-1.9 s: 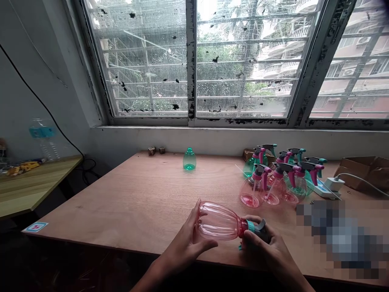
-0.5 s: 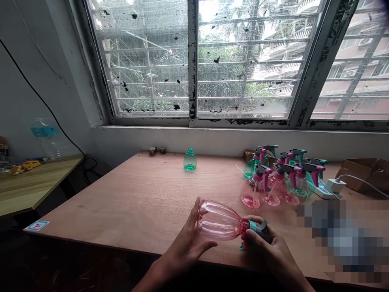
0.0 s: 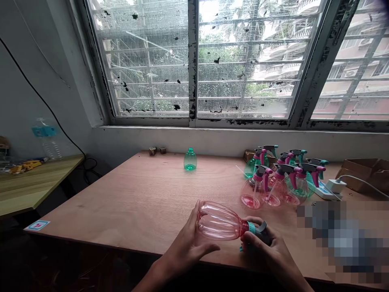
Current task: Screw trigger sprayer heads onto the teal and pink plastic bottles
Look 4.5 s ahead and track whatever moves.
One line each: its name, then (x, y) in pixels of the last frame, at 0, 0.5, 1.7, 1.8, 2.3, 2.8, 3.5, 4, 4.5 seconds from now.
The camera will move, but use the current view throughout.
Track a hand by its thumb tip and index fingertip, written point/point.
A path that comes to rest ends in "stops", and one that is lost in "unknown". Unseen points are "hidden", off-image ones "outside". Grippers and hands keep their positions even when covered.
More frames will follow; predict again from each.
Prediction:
left hand: (218, 248)/(200, 199) (217, 246)/(201, 200) (216, 245)/(201, 199) (214, 242)/(199, 199) (216, 245)/(198, 198) (216, 240)/(199, 197) (215, 232)/(199, 194) (213, 233)/(200, 197) (213, 235)/(200, 195)
right hand: (246, 231)/(243, 222) (246, 230)/(243, 222) (247, 230)/(244, 221) (247, 230)/(244, 221) (245, 232)/(243, 222) (245, 231)/(244, 224) (246, 227)/(244, 226) (244, 226)/(244, 231) (243, 225)/(242, 231)

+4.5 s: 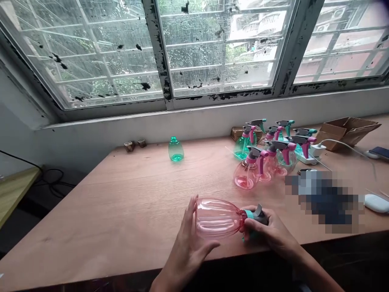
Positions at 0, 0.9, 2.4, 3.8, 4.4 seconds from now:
pink spray bottle with teal and grey trigger head: (223, 219) (234, 233) (231, 246) (179, 188) (222, 148)
left hand: (214, 238)/(192, 198) (221, 247)/(203, 204) (225, 260)/(205, 212) (185, 200)/(174, 185) (223, 154)/(216, 147)
right hand: (244, 219)/(242, 224) (252, 223)/(250, 227) (249, 229)/(244, 222) (248, 228)/(238, 224) (248, 229)/(237, 226)

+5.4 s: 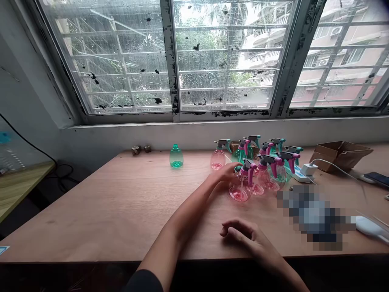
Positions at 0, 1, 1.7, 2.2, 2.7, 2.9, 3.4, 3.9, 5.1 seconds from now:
teal plastic bottle: (176, 157) (176, 157) (176, 157) (183, 164) (169, 218) (170, 216) (172, 219) (192, 212) (197, 217)
teal and grey trigger sprayer head with tube: hidden (230, 174) (237, 211) (245, 233) (237, 220) (241, 222) (241, 223) (230, 211) (231, 225)
left hand: (244, 172)/(245, 168) (231, 183)/(232, 172) (186, 158)/(182, 146) (185, 166)/(183, 159) (176, 230)/(164, 206) (173, 230)/(162, 205) (175, 234)/(168, 208) (192, 230)/(175, 196) (195, 235)/(179, 197)
right hand: (229, 228)/(223, 229) (234, 221)/(235, 197) (239, 218)/(233, 200) (231, 232)/(226, 224) (235, 222)/(227, 225) (239, 222)/(235, 234) (240, 224)/(238, 236) (228, 213)/(222, 202) (219, 228)/(219, 219)

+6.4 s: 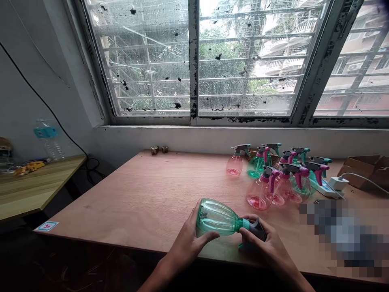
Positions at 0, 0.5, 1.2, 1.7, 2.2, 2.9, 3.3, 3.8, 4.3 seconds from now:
left hand: (218, 232)/(209, 202) (214, 223)/(206, 202) (216, 226)/(210, 203) (217, 238)/(200, 199) (218, 233)/(207, 197) (217, 240)/(200, 198) (217, 239)/(200, 198) (218, 236)/(204, 198) (216, 234)/(205, 198)

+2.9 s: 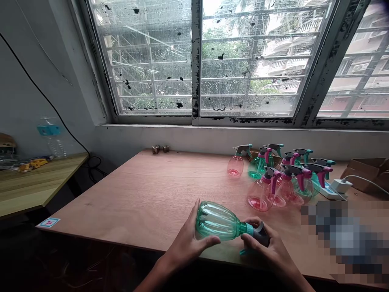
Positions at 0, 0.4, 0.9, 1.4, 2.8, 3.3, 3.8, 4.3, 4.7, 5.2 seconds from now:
left hand: (217, 240)/(200, 198) (217, 239)/(200, 198) (218, 236)/(205, 197) (216, 234)/(205, 198) (217, 235)/(205, 196) (219, 235)/(207, 197) (219, 231)/(211, 200) (218, 227)/(214, 202) (218, 236)/(206, 198) (218, 234)/(205, 199)

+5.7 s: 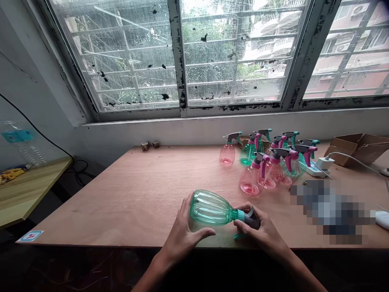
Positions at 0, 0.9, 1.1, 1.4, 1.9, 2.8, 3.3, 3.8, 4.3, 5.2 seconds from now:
left hand: (212, 228)/(196, 191) (211, 225)/(194, 190) (210, 223)/(198, 190) (208, 221)/(198, 191) (210, 225)/(196, 192) (209, 224)/(194, 191) (209, 226)/(192, 191) stops

